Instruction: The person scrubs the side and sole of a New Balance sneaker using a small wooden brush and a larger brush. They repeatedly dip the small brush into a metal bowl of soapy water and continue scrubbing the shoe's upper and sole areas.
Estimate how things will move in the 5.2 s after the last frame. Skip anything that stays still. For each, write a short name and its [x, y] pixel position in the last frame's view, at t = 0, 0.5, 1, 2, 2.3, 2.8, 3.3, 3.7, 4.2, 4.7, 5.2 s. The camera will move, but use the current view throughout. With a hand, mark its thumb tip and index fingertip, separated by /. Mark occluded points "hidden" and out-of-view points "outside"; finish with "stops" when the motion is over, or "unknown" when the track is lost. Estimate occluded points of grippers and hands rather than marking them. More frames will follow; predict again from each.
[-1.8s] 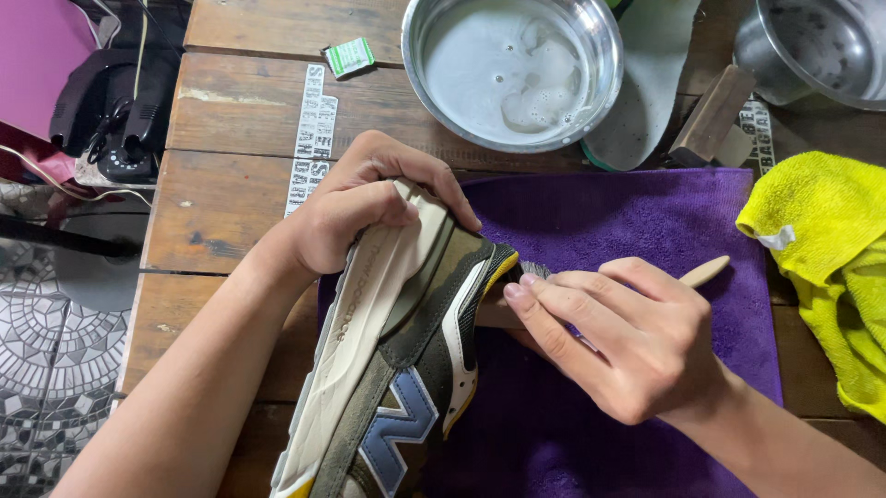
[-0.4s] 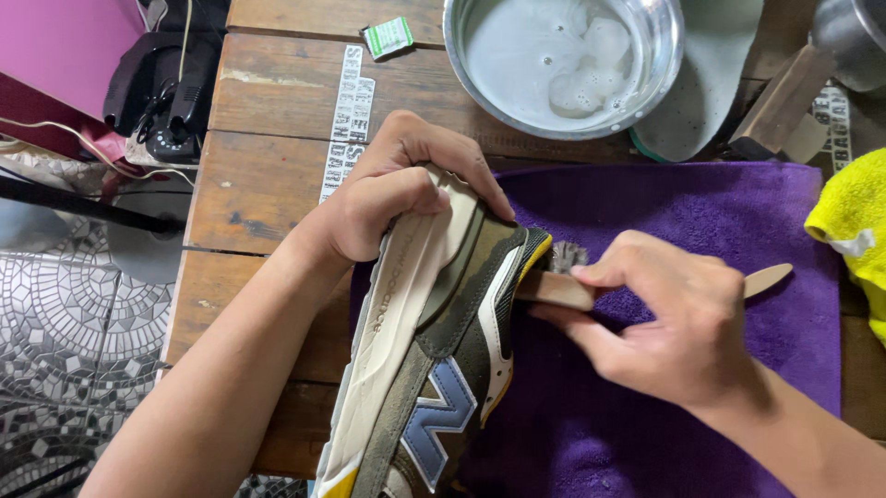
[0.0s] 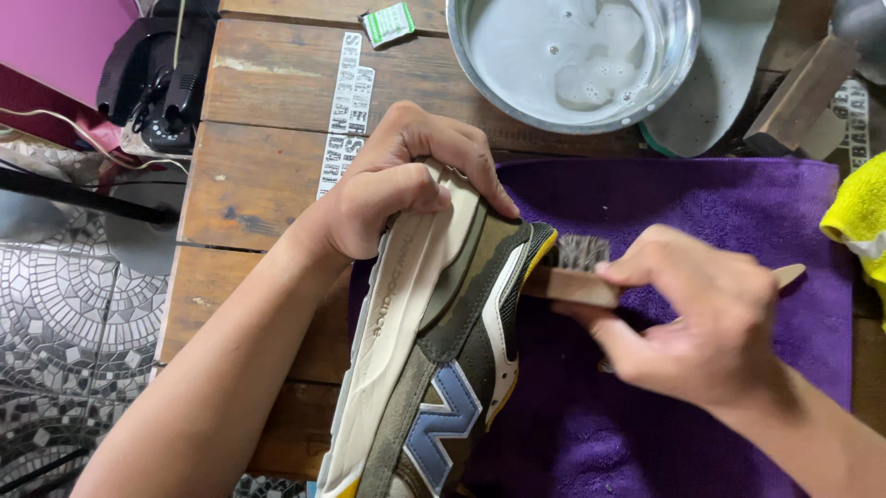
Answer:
wooden block shoe brush: [565, 279] [543, 288] [539, 285] [561, 262] [538, 272] [544, 273] [555, 275] [538, 278] [543, 278] [566, 270] [564, 269]
right hand: [570, 286]/[609, 275] [531, 290]/[576, 294] [536, 279]/[565, 291] [563, 280]/[611, 269] [526, 275]/[568, 278] [544, 271]/[575, 280] [545, 281]/[588, 285] [516, 286]/[558, 283] [526, 290]/[577, 288] [581, 291]/[624, 271] [570, 280]/[623, 280]

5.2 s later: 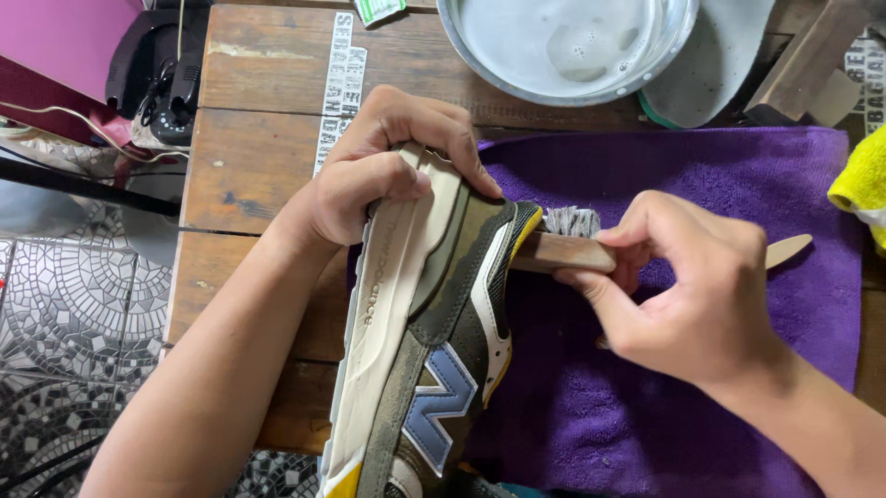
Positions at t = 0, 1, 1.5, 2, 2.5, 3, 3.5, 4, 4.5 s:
olive New Balance sneaker: [421, 332] [425, 331] [428, 332] [420, 324] [415, 329] [420, 328] [417, 333] [409, 338] [366, 326]
wooden block shoe brush: [556, 246] [555, 256] [552, 249] [574, 231] [536, 259] [536, 265] [548, 256] [620, 254] [613, 249]
left hand: [418, 198]/[495, 194] [424, 197]/[496, 199] [426, 200]/[498, 198] [430, 187]/[499, 187] [421, 200]/[497, 203] [428, 202]/[499, 202] [421, 202]/[499, 200] [421, 205]/[495, 203] [370, 187]/[453, 184]
right hand: [562, 258]/[615, 256] [554, 257]/[595, 253] [541, 250]/[593, 252] [590, 245]/[645, 227] [527, 274]/[578, 266] [529, 282]/[575, 269] [544, 272]/[588, 255] [659, 247]/[679, 233] [613, 258]/[601, 214]

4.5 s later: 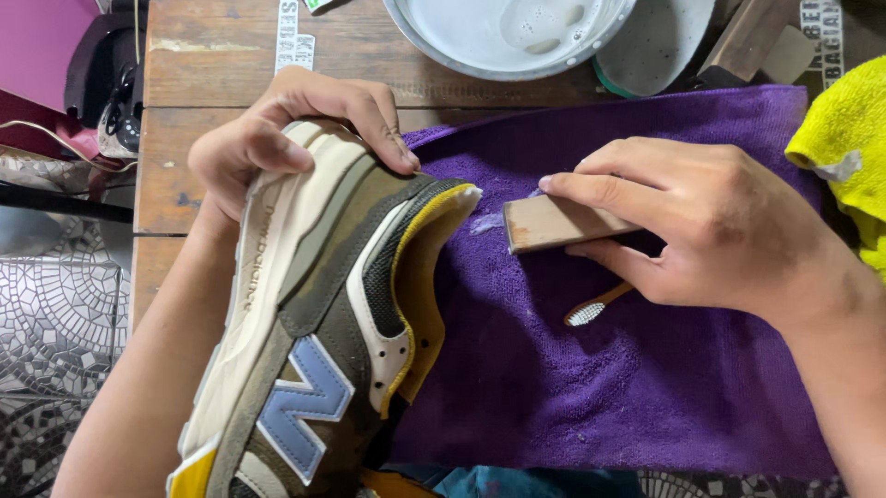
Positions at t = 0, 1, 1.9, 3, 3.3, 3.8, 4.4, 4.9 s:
olive New Balance sneaker: [316, 318] [307, 328] [358, 330] [357, 329] [359, 331] [354, 330] [322, 333] [278, 342]
wooden block shoe brush: [570, 221] [465, 265] [478, 314] [475, 362] [477, 369] [593, 198] [614, 187] [614, 187]
bamboo toothbrush: [617, 292] [617, 292] [617, 292] [617, 292] [617, 292] [617, 292] [675, 250] [688, 250]
left hand: [303, 172]/[401, 165] [295, 161]/[403, 162] [346, 164]/[433, 176] [347, 161]/[432, 179] [347, 165]/[431, 178] [337, 184]/[433, 165] [342, 202]/[397, 157] [315, 143]/[377, 140]
right hand: [573, 231]/[554, 186] [473, 289]/[466, 229] [469, 328]/[461, 287] [464, 377]/[457, 348] [476, 387]/[470, 360] [601, 207]/[595, 163] [695, 258]/[692, 243] [734, 260]/[700, 258]

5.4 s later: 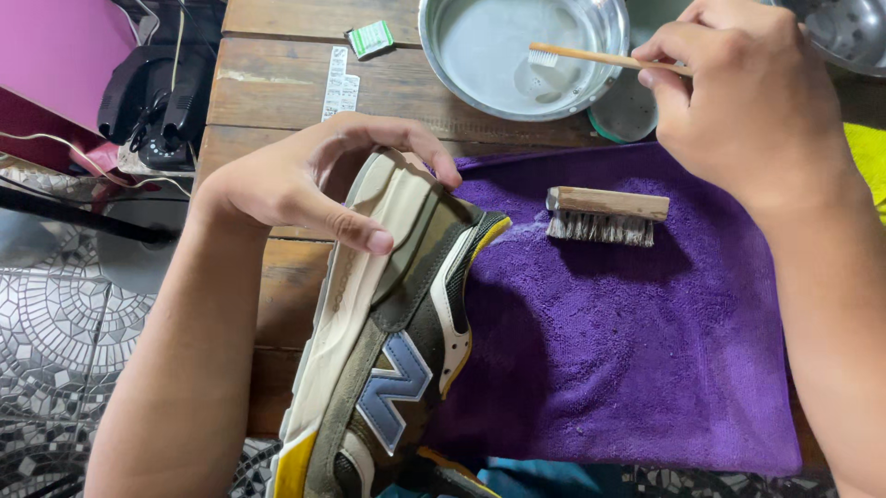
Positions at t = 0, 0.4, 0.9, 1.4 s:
olive New Balance sneaker: [388, 326] [358, 295] [360, 284] [365, 282]
bamboo toothbrush: [623, 61] [616, 71] [682, 87] [672, 164]
left hand: [388, 250]/[448, 186] [368, 165]/[421, 142] [368, 154]/[435, 142] [376, 156]/[438, 159]
right hand: [653, 75]/[645, 61] [639, 81]/[632, 65] [710, 95]/[697, 87] [699, 167]/[678, 150]

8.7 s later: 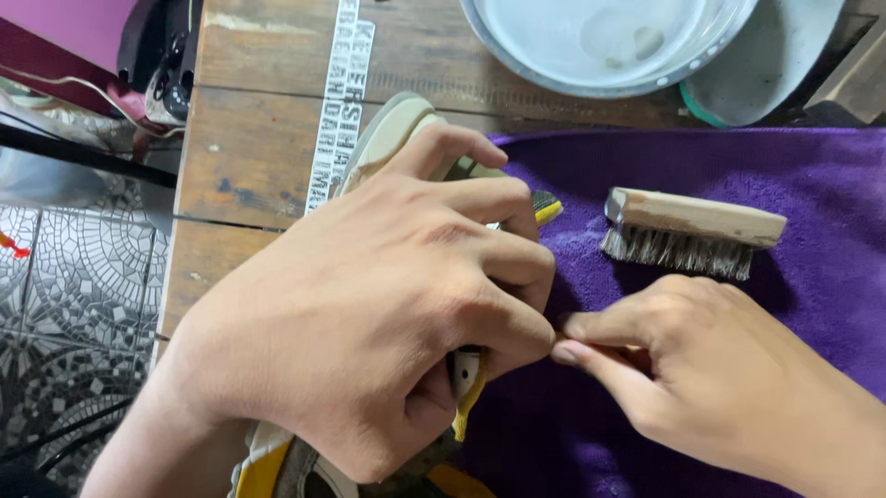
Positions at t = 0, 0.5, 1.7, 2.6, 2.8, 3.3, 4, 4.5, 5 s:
olive New Balance sneaker: [401, 325] [396, 325] [408, 318] [418, 312] [421, 307] [426, 307] [430, 322] [436, 321] [432, 336]
bamboo toothbrush: [559, 336] [577, 341] [559, 363] [504, 375] [563, 319] [527, 330] [524, 317] [570, 336] [520, 320]
left hand: [427, 384]/[450, 383] [433, 381]/[451, 378] [458, 363]/[475, 382] [434, 362]/[465, 379] [434, 364]/[465, 380] [450, 369]/[476, 383] [451, 367]/[479, 381] [458, 372]/[484, 382] [452, 379]/[481, 388]
right hand: [567, 350]/[629, 386] [581, 349]/[617, 381] [568, 366]/[600, 393] [528, 360]/[574, 378] [578, 316]/[598, 331] [555, 336]/[570, 344] [555, 326]/[565, 336] [588, 342]/[586, 354] [555, 333]/[579, 348]

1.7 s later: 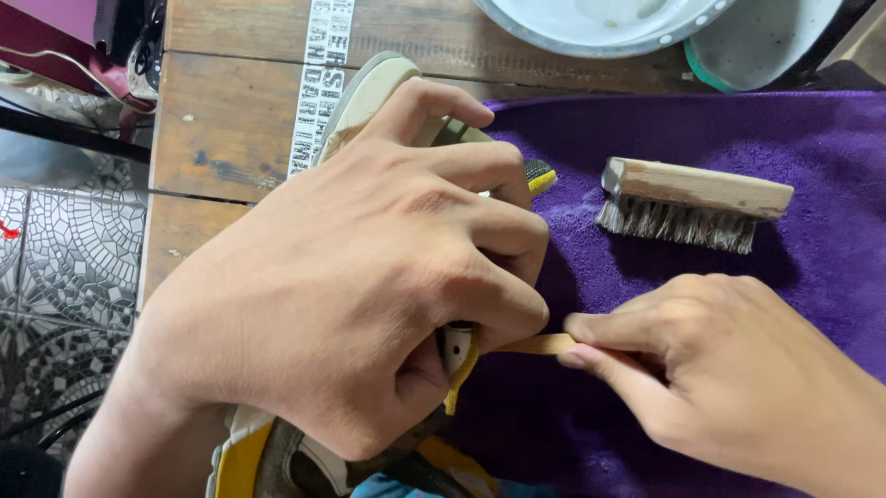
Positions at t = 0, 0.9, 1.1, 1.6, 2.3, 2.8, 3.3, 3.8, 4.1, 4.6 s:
olive New Balance sneaker: [388, 297] [399, 291] [402, 285] [406, 285] [410, 301] [415, 300] [410, 316] [409, 313] [418, 316] [417, 312]
bamboo toothbrush: [551, 344] [494, 357] [555, 300] [518, 311] [515, 298] [563, 318] [511, 301] [564, 316] [568, 327] [506, 329]
left hand: [440, 344]/[458, 364] [415, 343]/[448, 361] [416, 345]/[448, 362] [431, 350]/[459, 365] [433, 348]/[462, 363] [439, 354]/[467, 364] [432, 360]/[463, 370] [434, 359]/[464, 373] [435, 364]/[468, 370] [430, 358]/[461, 364]
right hand: [560, 348]/[592, 375] [519, 341]/[565, 359] [571, 297]/[591, 312] [547, 317]/[563, 325] [547, 307]/[558, 317] [581, 323]/[579, 336] [547, 314]/[572, 329] [579, 323]/[567, 329] [583, 338]/[574, 332] [546, 339]/[558, 350]

